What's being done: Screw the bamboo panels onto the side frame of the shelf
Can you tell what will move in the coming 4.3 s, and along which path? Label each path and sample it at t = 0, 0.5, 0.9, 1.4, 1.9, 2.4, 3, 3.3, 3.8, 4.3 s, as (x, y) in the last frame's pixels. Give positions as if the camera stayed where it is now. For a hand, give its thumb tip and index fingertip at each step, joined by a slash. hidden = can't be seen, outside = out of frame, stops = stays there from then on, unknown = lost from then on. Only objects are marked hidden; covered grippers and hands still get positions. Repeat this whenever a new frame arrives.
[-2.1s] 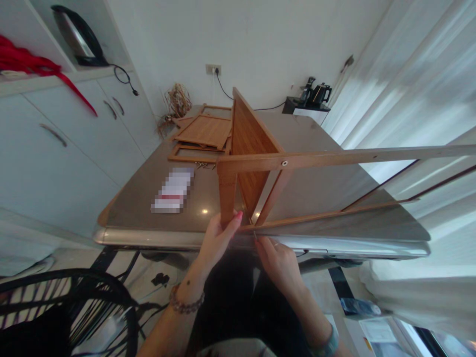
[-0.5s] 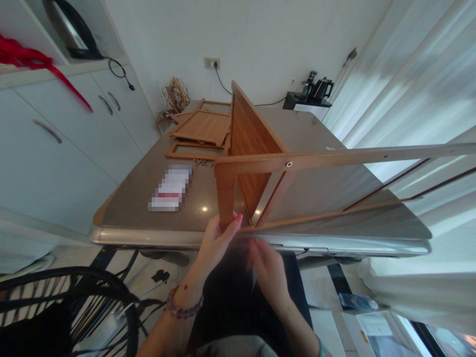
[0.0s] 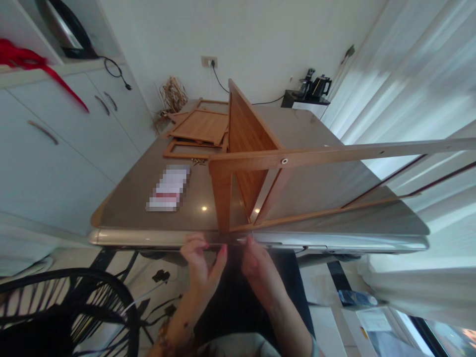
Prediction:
small metal hex key: (242, 240) (249, 236) (253, 235) (252, 234) (252, 234) (254, 232) (258, 235) (258, 235) (256, 233) (252, 234)
left hand: (223, 245)/(209, 244) (245, 241)/(249, 240) (248, 241)/(252, 239) (250, 241)/(249, 239) (252, 242)/(255, 241) (253, 237)/(260, 245) (255, 237)/(260, 235) (253, 235)/(259, 231) (251, 234)/(259, 229) (232, 243)/(212, 236)
right hand: (251, 238)/(243, 248) (253, 237)/(247, 249) (255, 246)/(254, 244) (258, 238)/(255, 246) (257, 234)/(257, 249) (256, 236)/(254, 245) (269, 245)/(265, 233) (268, 243)/(262, 236) (261, 242)/(258, 239) (258, 239)/(257, 240)

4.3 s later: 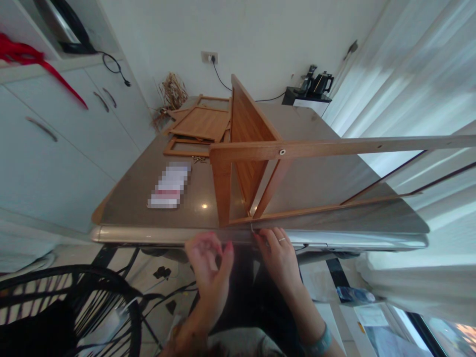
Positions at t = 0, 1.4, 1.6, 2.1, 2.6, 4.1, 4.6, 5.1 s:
small metal hex key: (254, 231) (242, 240) (243, 238) (250, 237) (253, 232) (256, 236) (259, 241) (258, 240)
left hand: (234, 240)/(214, 234) (233, 250)/(226, 250) (236, 244)/(239, 250) (243, 236)/(240, 251) (251, 237)/(250, 252) (253, 231)/(254, 250) (255, 240)/(254, 258) (254, 239)/(255, 252)
right hand: (259, 237)/(258, 237) (251, 235)/(247, 252) (251, 234)/(245, 249) (253, 241)/(255, 242) (257, 233)/(256, 243) (262, 237)/(267, 244) (263, 246)/(268, 254) (262, 244)/(271, 251)

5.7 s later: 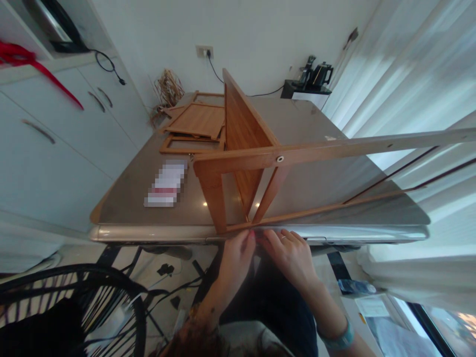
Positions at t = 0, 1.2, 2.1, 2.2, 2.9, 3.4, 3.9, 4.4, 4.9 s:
small metal hex key: (257, 235) (239, 238) (252, 232) (250, 234) (251, 232) (258, 235) (260, 235) (254, 233) (250, 233)
left hand: (254, 234)/(256, 247) (232, 242)/(238, 254) (255, 237)/(248, 255) (244, 236)/(242, 259) (251, 231)/(260, 233) (251, 229)/(259, 234) (252, 229)/(260, 235) (251, 229)/(257, 235) (241, 239)/(248, 238)
right hand: (263, 239)/(268, 241) (247, 235)/(243, 253) (255, 234)/(253, 247) (254, 232)/(252, 250) (253, 232)/(256, 254) (257, 238)/(266, 239) (259, 237)/(264, 233) (259, 236)/(261, 238) (255, 238)/(256, 239)

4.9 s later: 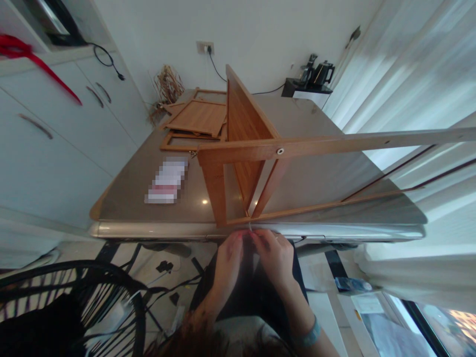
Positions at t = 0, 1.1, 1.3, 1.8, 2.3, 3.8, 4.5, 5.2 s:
left hand: (241, 236)/(248, 235) (234, 235)/(238, 244) (233, 231)/(236, 243) (255, 229)/(248, 244) (249, 233)/(256, 235) (253, 233)/(252, 229) (231, 238)/(235, 238) (251, 231)/(248, 235)
right hand: (255, 235)/(256, 237) (245, 232)/(244, 248) (246, 236)/(250, 239) (255, 230)/(254, 236) (256, 226)/(256, 244) (255, 235)/(252, 234) (243, 234)/(238, 245) (252, 230)/(251, 237)

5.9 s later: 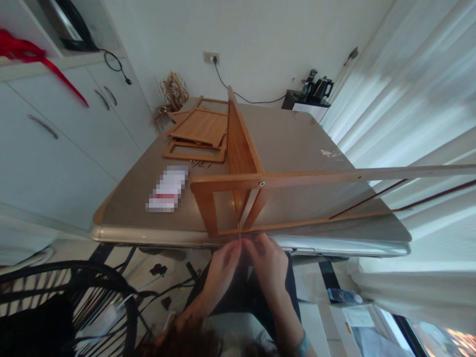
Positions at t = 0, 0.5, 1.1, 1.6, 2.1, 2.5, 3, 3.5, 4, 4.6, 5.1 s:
left hand: (240, 246)/(243, 247) (243, 243)/(246, 241) (245, 245)/(247, 246) (244, 245)/(247, 246) (246, 244)/(246, 249) (222, 250)/(222, 245) (224, 245)/(227, 254) (223, 243)/(224, 259) (224, 241)/(225, 254) (228, 238)/(226, 245) (227, 239)/(223, 245)
right hand: (247, 241)/(255, 247) (249, 245)/(254, 250) (253, 250)/(257, 253) (254, 250)/(259, 255) (247, 250)/(250, 249) (227, 247)/(224, 262) (226, 247)/(227, 265) (241, 238)/(234, 254) (241, 237)/(233, 258) (241, 236)/(233, 253) (238, 236)/(238, 256)

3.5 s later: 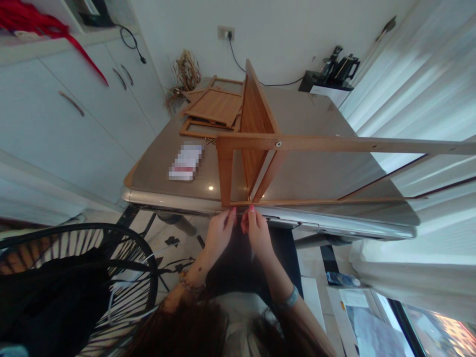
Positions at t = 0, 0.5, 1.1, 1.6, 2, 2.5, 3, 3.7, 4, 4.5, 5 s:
small metal hex key: (243, 212) (243, 210) (244, 208) (244, 208) (245, 207) (246, 204) (246, 206) (246, 205) (246, 204) (257, 221) (375, 206)
left hand: (235, 211)/(235, 225) (236, 208)/(236, 221) (240, 206)/(237, 213) (239, 207)/(235, 213) (241, 205)/(237, 212) (244, 204)/(240, 210) (239, 206)/(237, 215) (242, 204)/(239, 213) (241, 202)/(238, 211) (238, 222)/(237, 228) (226, 176)/(219, 166)
right hand: (252, 207)/(244, 221) (252, 206)/(244, 223) (251, 206)/(244, 220) (249, 206)/(248, 222) (248, 204)/(246, 221) (248, 204)/(246, 218) (248, 205)/(244, 220) (249, 205)/(243, 213) (248, 204)/(244, 218) (270, 225)/(260, 223) (373, 204)/(356, 198)

